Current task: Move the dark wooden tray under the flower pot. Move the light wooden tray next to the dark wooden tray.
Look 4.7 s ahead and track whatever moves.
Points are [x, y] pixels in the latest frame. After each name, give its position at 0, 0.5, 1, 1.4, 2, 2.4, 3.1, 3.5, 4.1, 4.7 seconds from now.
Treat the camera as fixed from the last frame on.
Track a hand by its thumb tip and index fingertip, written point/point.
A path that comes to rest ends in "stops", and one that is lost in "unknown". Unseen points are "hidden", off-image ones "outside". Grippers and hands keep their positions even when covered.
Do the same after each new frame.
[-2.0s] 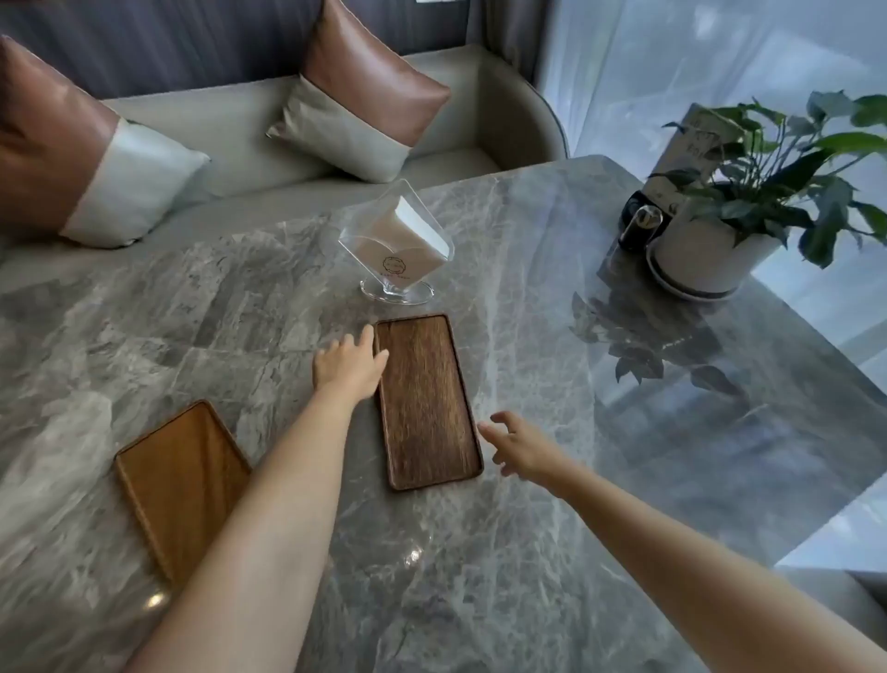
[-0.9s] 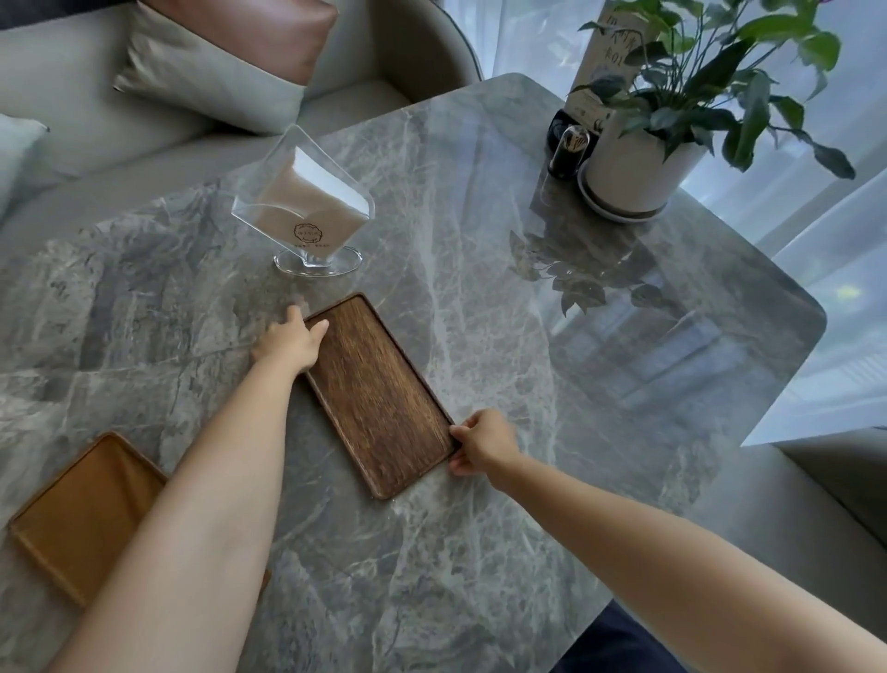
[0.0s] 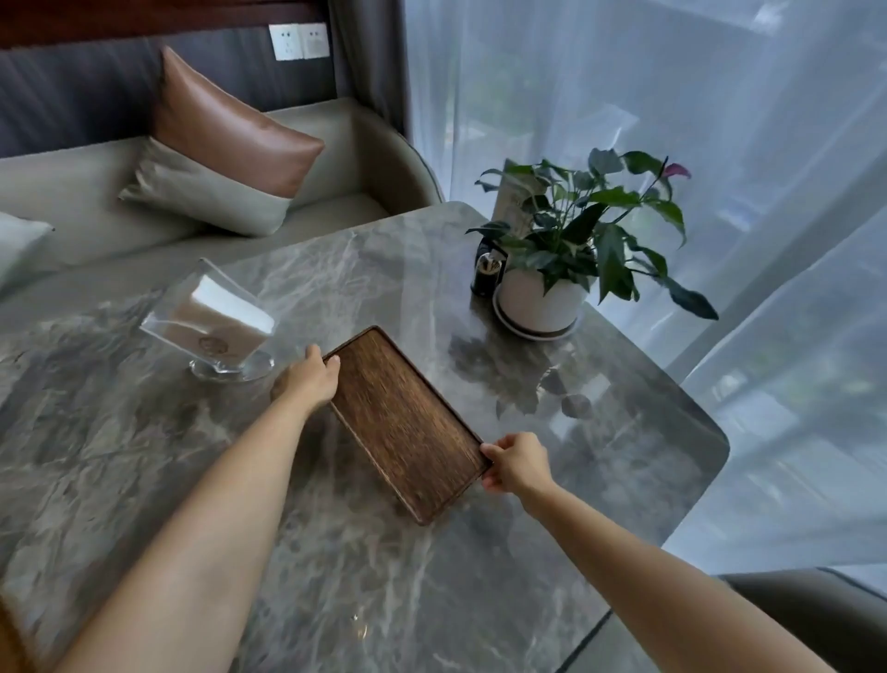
dark wooden tray: [406, 423] [478, 367] [489, 356] [488, 354] stops
light wooden tray: [10, 647] [10, 647] [10, 647] [10, 647] [10, 647] [10, 647] [10, 647] [10, 647] outside outside
left hand: [331, 355]/[310, 359] [411, 315]/[389, 320] [429, 309]/[410, 315] [431, 310]/[413, 313] [415, 329]/[402, 296] [304, 371]/[289, 324] outside outside outside outside
right hand: [485, 446]/[489, 459] [551, 381]/[552, 389] [555, 372]/[556, 374] [553, 370]/[555, 372] [532, 334]/[549, 312] [398, 353]/[428, 298] outside outside/[11, 570] outside outside

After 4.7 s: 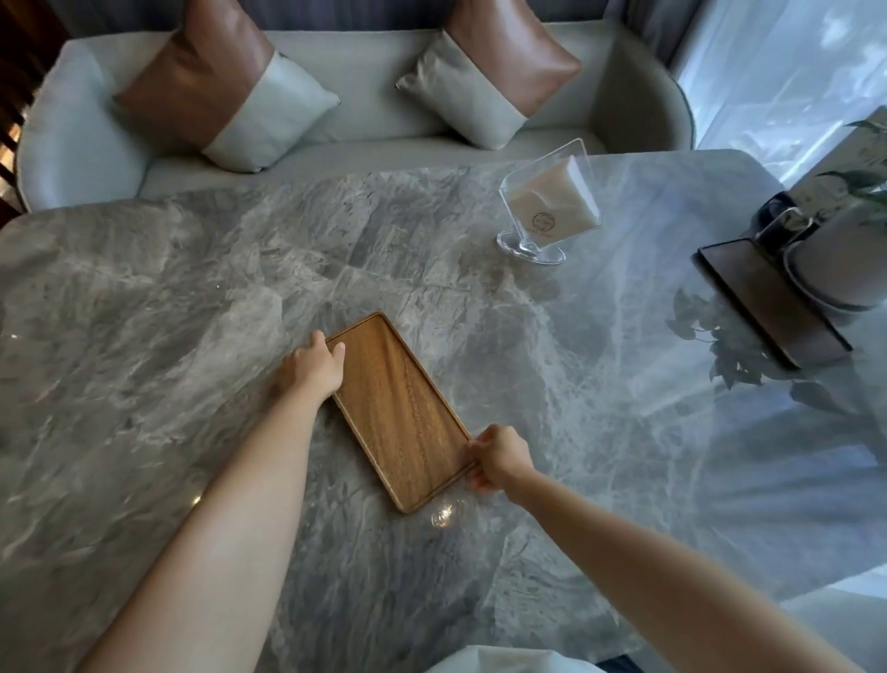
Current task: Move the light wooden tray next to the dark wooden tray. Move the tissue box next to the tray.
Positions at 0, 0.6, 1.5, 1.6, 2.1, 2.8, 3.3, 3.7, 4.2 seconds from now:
light wooden tray: [399, 412] [541, 355] [715, 324] [718, 323] [709, 324] [715, 319] stops
left hand: [336, 342]/[315, 344] [464, 275]/[441, 281] [660, 252]/[627, 257] [664, 252]/[630, 257] [659, 257]/[628, 260] [671, 259]/[639, 249] [666, 223]/[642, 211] [550, 172]/[523, 165] [521, 182]/[496, 160]
right hand: [473, 442]/[471, 455] [617, 389]/[622, 399] [784, 358]/[781, 368] [787, 357]/[785, 364] [791, 366]/[780, 361] [788, 350]/[791, 357] [746, 242]/[745, 237] [628, 191]/[645, 140] [562, 216]/[585, 149]

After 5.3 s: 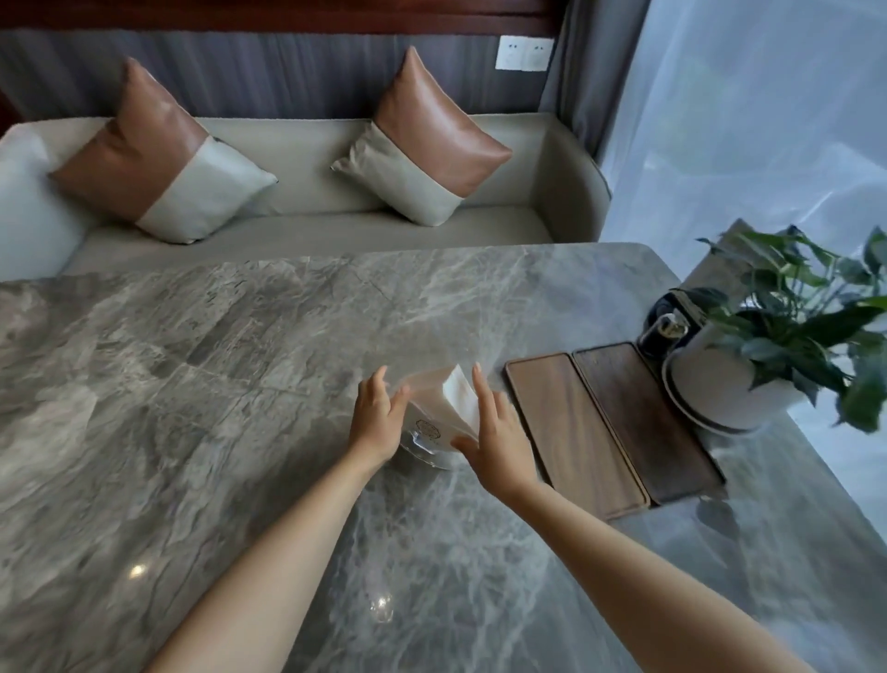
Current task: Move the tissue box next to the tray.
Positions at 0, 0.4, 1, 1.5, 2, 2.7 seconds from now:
clear acrylic tissue holder: [439, 411] [481, 495] [628, 608] [789, 602] [885, 562] outside
left hand: [404, 384]/[381, 365] [450, 476]/[418, 448] [585, 590]/[551, 544] [774, 575]/[734, 539] [882, 529]/[826, 484] outside
right hand: [450, 434]/[477, 358] [500, 535]/[539, 462] outside/[743, 619] [839, 665]/outside outside outside

